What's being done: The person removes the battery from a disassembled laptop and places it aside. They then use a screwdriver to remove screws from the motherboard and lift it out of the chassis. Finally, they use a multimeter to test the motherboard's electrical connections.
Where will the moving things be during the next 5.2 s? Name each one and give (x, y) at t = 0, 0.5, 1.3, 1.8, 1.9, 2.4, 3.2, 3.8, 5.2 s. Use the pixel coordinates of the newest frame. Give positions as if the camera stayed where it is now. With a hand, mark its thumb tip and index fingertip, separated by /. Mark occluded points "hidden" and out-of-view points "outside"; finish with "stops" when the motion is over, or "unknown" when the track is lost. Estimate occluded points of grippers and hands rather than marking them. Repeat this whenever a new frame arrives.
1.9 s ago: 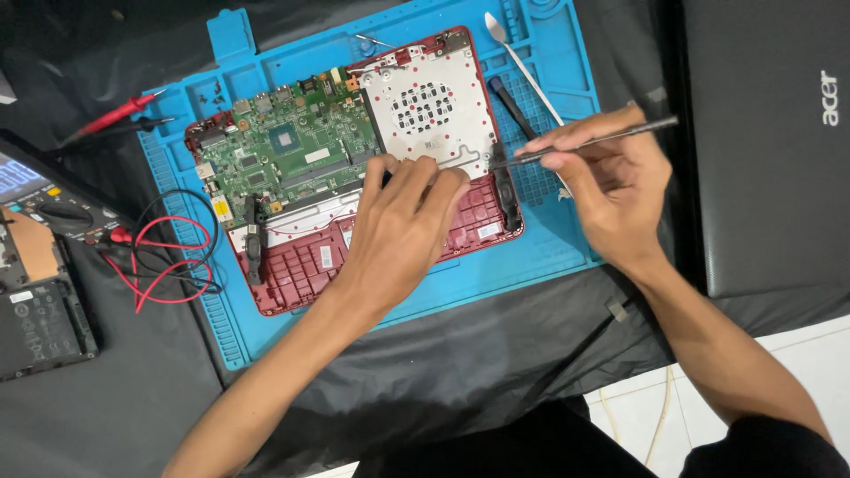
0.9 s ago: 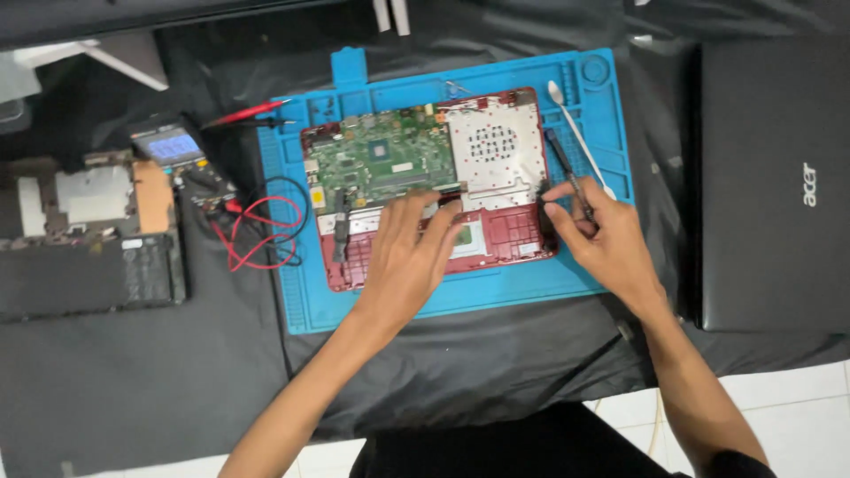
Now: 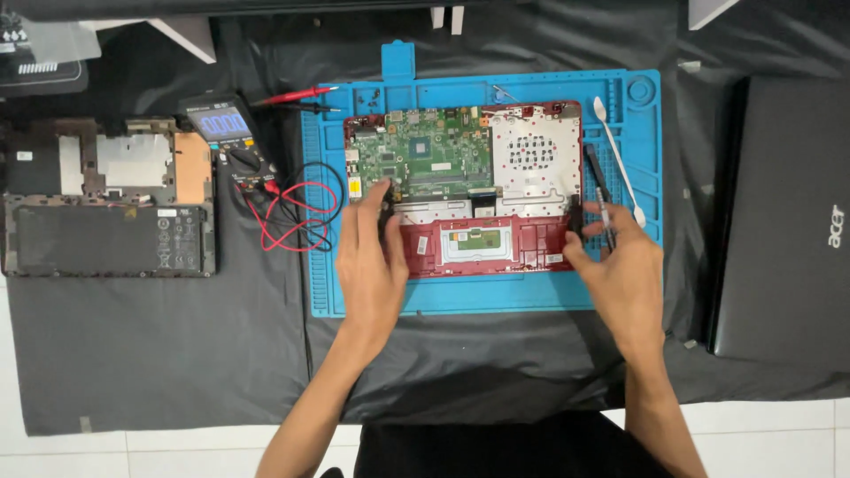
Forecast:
dark metal tweezers: (607, 223) (586, 231) (86, 245) (61, 214) (55, 215) (196, 226) (701, 11) (661, 27) (679, 71)
black laptop speaker with wire: (386, 215) (456, 229) (193, 216) (147, 215) (140, 214) (106, 213) stops
black laptop speaker with wire: (575, 223) (545, 237) (185, 228) (171, 225) (169, 225) (160, 223) stops
left hand: (390, 219)/(385, 184) (453, 236)/(452, 185) (230, 236)/(253, 203) (268, 231)/(268, 204) (264, 232)/(256, 207) (302, 233)/(299, 226) (385, 199)/(384, 192) (369, 194)/(374, 189) (350, 188)/(354, 183)
right hand: (569, 238)/(592, 203) (550, 239)/(551, 223) (150, 258)/(148, 216) (109, 236)/(107, 212) (108, 248)/(105, 214) (266, 225)/(245, 192) (676, 25)/outside (642, 38)/(655, 18) (687, 97)/(707, 71)

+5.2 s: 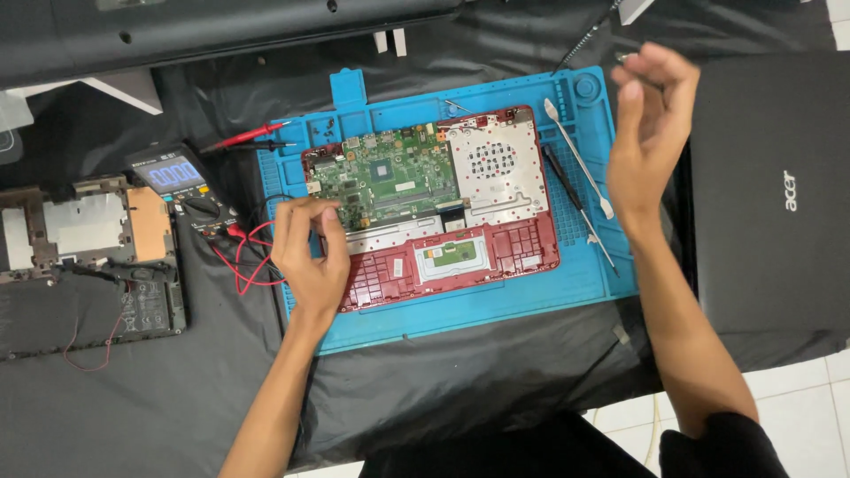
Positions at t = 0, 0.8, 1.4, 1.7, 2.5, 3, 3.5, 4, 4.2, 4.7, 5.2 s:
red laptop chassis with motherboard: (430, 210) (430, 210) (430, 210) (430, 210) (430, 210) (441, 216) (450, 228) (445, 251) (446, 251) (448, 242) (434, 216)
dark metal tweezers: (624, 60) (610, 24) (580, 84) stops
left hand: (330, 211)/(335, 205) (328, 208)/(333, 203) (324, 209)/(313, 188) (321, 215)/(305, 184) (328, 216)/(318, 186) (351, 238)/(344, 210) (370, 247)/(364, 217) (337, 219)/(304, 181) (335, 217)/(318, 186) (315, 221)/(296, 177) (266, 235)/(207, 181)
right hand: (635, 85)/(649, 59) (614, 25)/(611, 16) (575, 149)/(576, 132) (572, 206)/(578, 178) (573, 177)/(561, 193) (588, 184)/(574, 208) (592, 197)/(581, 214) (584, 198)/(576, 212) (560, 197)/(570, 203) (555, 192)/(577, 144) (558, 199)/(610, 166)

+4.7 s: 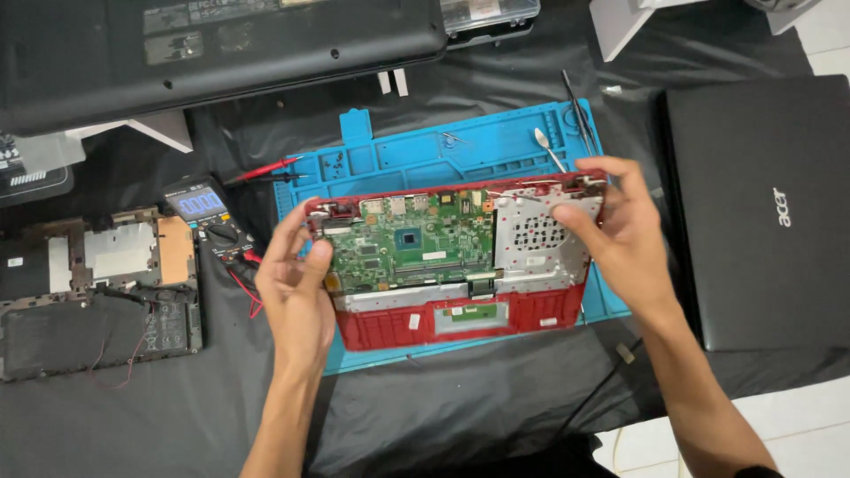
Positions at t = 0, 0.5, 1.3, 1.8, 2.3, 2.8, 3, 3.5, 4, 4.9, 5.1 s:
red laptop chassis with motherboard: (456, 262) (440, 238) (423, 228) (424, 231) (425, 233) (426, 235) (428, 235) (420, 227) (424, 230) (434, 224) (434, 226)
left hand: (331, 243)/(314, 203) (287, 256)/(238, 208) (464, 214)/(440, 178) (462, 214)/(441, 177) (460, 217)/(444, 175) (459, 213)/(441, 176) (460, 215)/(442, 174) (462, 213)/(441, 171) (459, 211)/(443, 170) stops
right hand: (556, 213)/(576, 168) (559, 219)/(606, 188) (529, 215)/(546, 211) (527, 194)/(543, 196) (481, 217)/(478, 200) (480, 195)/(485, 186) (487, 198)/(494, 187) (523, 211)/(535, 202) (560, 253)/(564, 238) (629, 154)/(632, 128) (592, 193)/(589, 128)

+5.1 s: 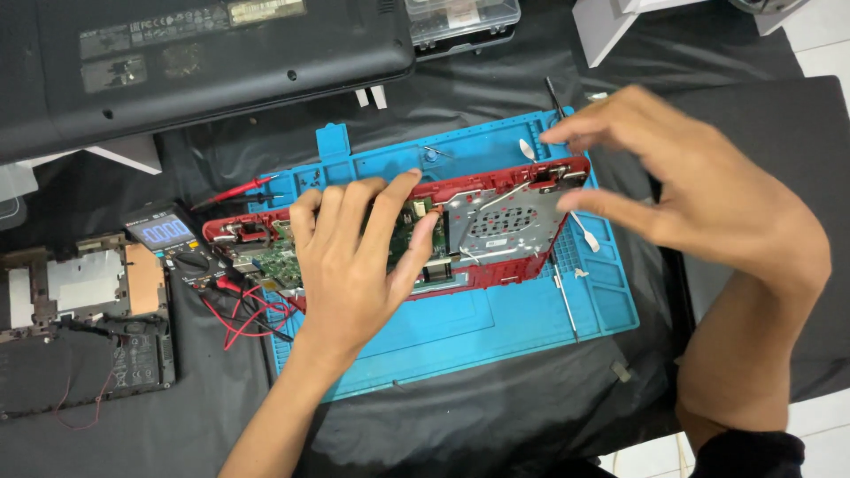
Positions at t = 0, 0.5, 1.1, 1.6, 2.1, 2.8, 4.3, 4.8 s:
red laptop chassis with motherboard: (405, 238) (423, 220) (404, 242) (430, 273) (426, 282) (428, 290) stops
black screwdriver with blue cap: (560, 285) (560, 285) (560, 285) (560, 285) (560, 285) (546, 255) (239, 247) (217, 265)
left hand: (430, 216)/(411, 176) (354, 224)/(321, 168) (280, 280)/(254, 250) (325, 287)/(309, 257) (317, 285)/(310, 269) (307, 281)/(307, 272) (254, 281)/(257, 261) (260, 259)/(261, 226)
right hand: (565, 199)/(559, 134) (561, 193)/(560, 140) (547, 208)/(571, 145) (534, 205)/(538, 172) (522, 222)/(520, 197) (543, 238)/(549, 198) (272, 234)/(266, 202) (234, 241)/(234, 217)

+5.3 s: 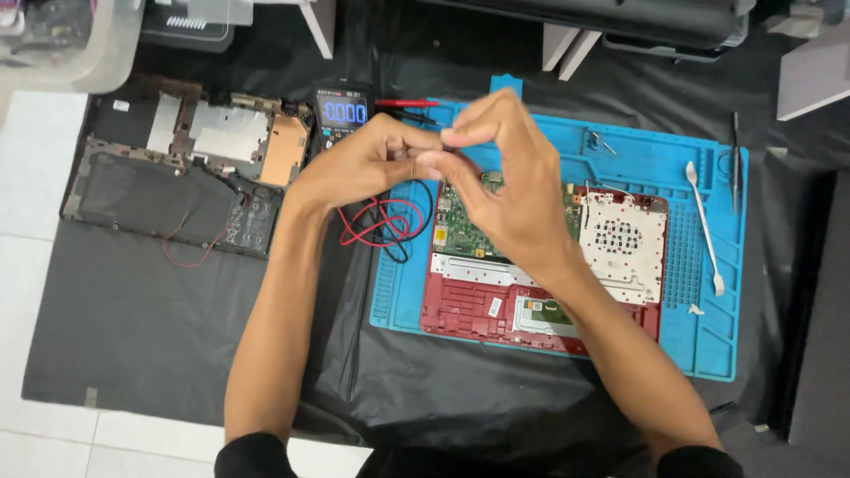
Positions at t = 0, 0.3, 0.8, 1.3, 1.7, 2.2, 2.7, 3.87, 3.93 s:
black screwdriver with blue cap: (445, 149) (439, 146) (459, 144) (459, 138) (468, 134) (493, 108) (559, 91) hidden hidden
left hand: (442, 169)/(467, 157) (445, 179)/(462, 150) (453, 176)/(469, 145) (457, 192)/(443, 156) (463, 185)/(475, 152) (459, 197)/(450, 148) (464, 188)/(466, 181) (460, 148)/(455, 139) (461, 147)/(457, 140)
right hand: (431, 155)/(460, 135) (439, 150)/(446, 131) (443, 163)/(466, 132) (449, 149)/(466, 120) (463, 141)/(472, 116) (494, 110)/(525, 71) (543, 87)/(600, 30) unknown

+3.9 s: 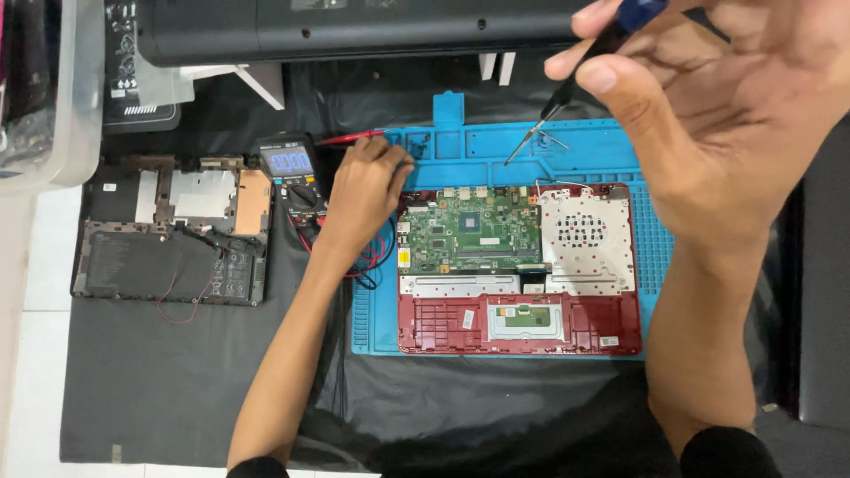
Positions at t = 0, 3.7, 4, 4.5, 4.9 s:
black screwdriver with blue cap: hidden (622, 77) (615, 79) (620, 92) (617, 98)
left hand: (406, 165)/(401, 159) (423, 148)/(424, 140) (425, 144)/(433, 125) (416, 164)/(422, 142) (415, 171)/(432, 145)

